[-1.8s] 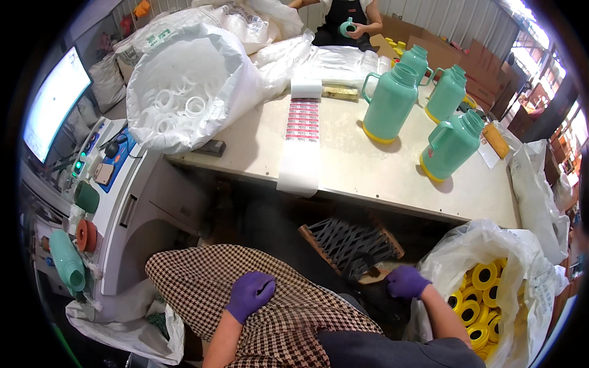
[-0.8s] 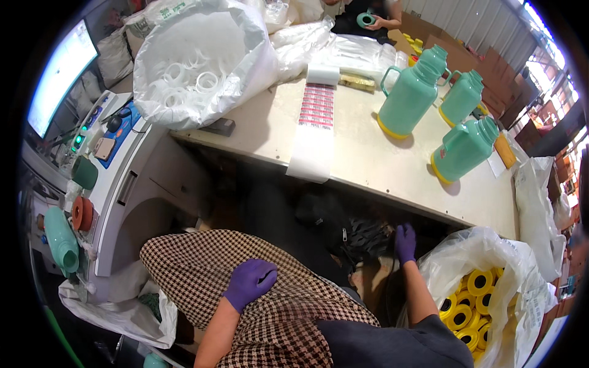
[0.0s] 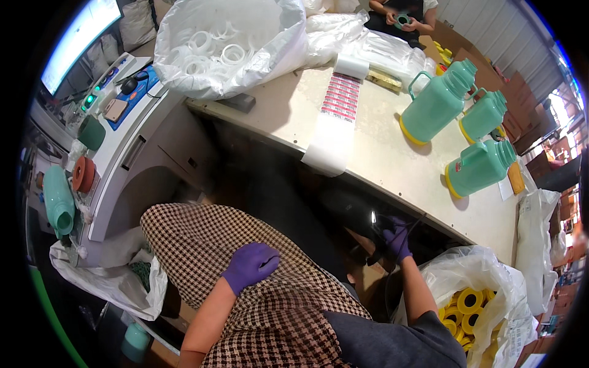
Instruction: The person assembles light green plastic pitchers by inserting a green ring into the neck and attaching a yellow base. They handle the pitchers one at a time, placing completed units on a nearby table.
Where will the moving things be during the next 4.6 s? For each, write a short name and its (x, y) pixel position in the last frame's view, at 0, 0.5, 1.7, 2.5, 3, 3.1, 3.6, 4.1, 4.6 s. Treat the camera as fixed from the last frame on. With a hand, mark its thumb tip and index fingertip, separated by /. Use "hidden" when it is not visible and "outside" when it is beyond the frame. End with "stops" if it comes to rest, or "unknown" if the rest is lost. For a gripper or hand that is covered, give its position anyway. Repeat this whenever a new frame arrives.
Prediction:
black zippered bag: (354, 208) (370, 215) (367, 244) (396, 257) (374, 248) (368, 237) (346, 227) (352, 219) (343, 215)
left hand: (276, 262)/(276, 256) (278, 263)/(278, 254) (338, 251)/(335, 245) (351, 281)/(351, 276) (333, 255)/(332, 252) (330, 242)/(329, 239) (320, 222)/(316, 217) (307, 255)/(312, 240) (307, 251)/(312, 236)
right hand: (379, 228)/(387, 217) (394, 236)/(396, 231) (403, 269)/(409, 260) (407, 272)/(410, 263) (398, 261)/(400, 255) (392, 254)/(394, 249) (370, 235)/(372, 234) (388, 222)/(388, 220) (373, 228)/(380, 223)

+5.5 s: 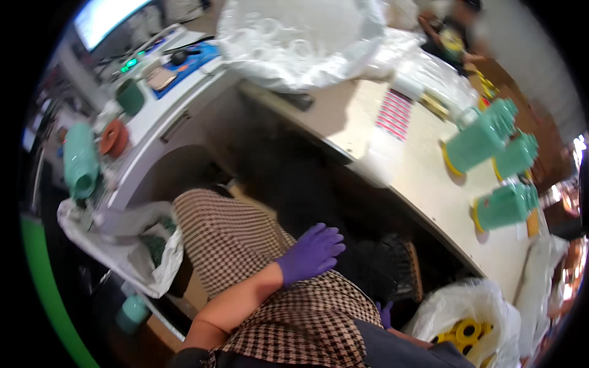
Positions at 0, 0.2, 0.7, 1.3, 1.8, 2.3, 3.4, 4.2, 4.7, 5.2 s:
light green plastic pitcher: (133, 313) (133, 313) (133, 313) (133, 313) (133, 313) (133, 313) (137, 312) (142, 316) (194, 273) (185, 268)
green plastic insert with sprue: hidden hidden hidden hidden hidden hidden hidden hidden (237, 253) (207, 265)
left hand: (334, 262)/(342, 246) (326, 260)/(331, 244) (268, 259)/(268, 245) (169, 335)/(167, 332) (187, 340)/(195, 340) (179, 335)/(174, 337) (135, 323)/(131, 336) (158, 322)/(157, 316) (208, 293)/(183, 278) (225, 264)/(174, 243)
right hand: (373, 303)/(387, 298) (382, 309)/(392, 302) (294, 270)/(281, 261) outside (245, 245)/(223, 247) (256, 244)/(238, 249) (245, 251)/(226, 255) (249, 255)/(228, 254) (227, 287)/(206, 224) (236, 295)/(215, 260)

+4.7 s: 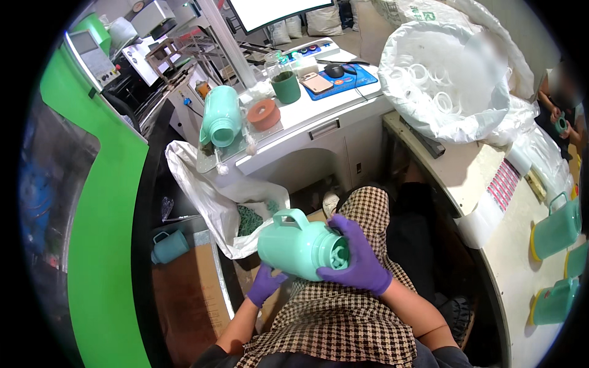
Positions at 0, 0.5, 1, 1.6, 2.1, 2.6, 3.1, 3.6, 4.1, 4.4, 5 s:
light green plastic pitcher: (300, 248) (297, 240) (288, 237) (281, 241) (278, 255) (278, 255) (283, 249) (288, 235) (306, 236) (305, 240) (317, 212)
green plastic insert with sprue: (340, 253) (313, 248) (331, 257) (351, 266) (344, 276) hidden hidden hidden hidden hidden hidden
white plastic ring: hidden hidden hidden hidden hidden hidden hidden (291, 239) (304, 244) (304, 250) hidden
left hand: (288, 274)/(273, 253) (327, 255)/(297, 217) (341, 272)/(339, 242) (344, 258)/(349, 236) (321, 273)/(301, 247) (301, 270)/(285, 268) (309, 265)/(290, 246) (311, 257)/(276, 218) (316, 256)/(292, 220) (318, 263)/(296, 226) (318, 276)/(323, 268)
right hand: (322, 272)/(336, 214) (324, 283)/(330, 244) (332, 287)/(333, 268) (355, 275)/(363, 278) (328, 262)/(327, 230) (396, 171)/(397, 156) (444, 102)/(450, 100) (307, 252)/(300, 234) (300, 250)/(298, 248) (302, 259)/(299, 256) (394, 256)/(393, 245)

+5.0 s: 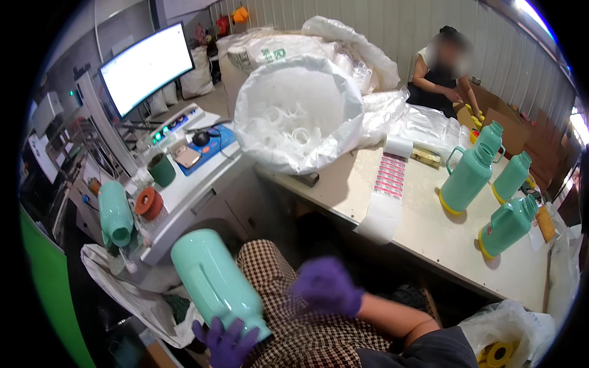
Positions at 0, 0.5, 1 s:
light green plastic pitcher: (217, 283) (262, 293) (264, 292)
left hand: (254, 334)/(252, 326) (285, 348)/(295, 346) (289, 346)/(301, 346)
right hand: (307, 291)/(299, 283) (379, 196)/(382, 191) (375, 216)/(380, 212)

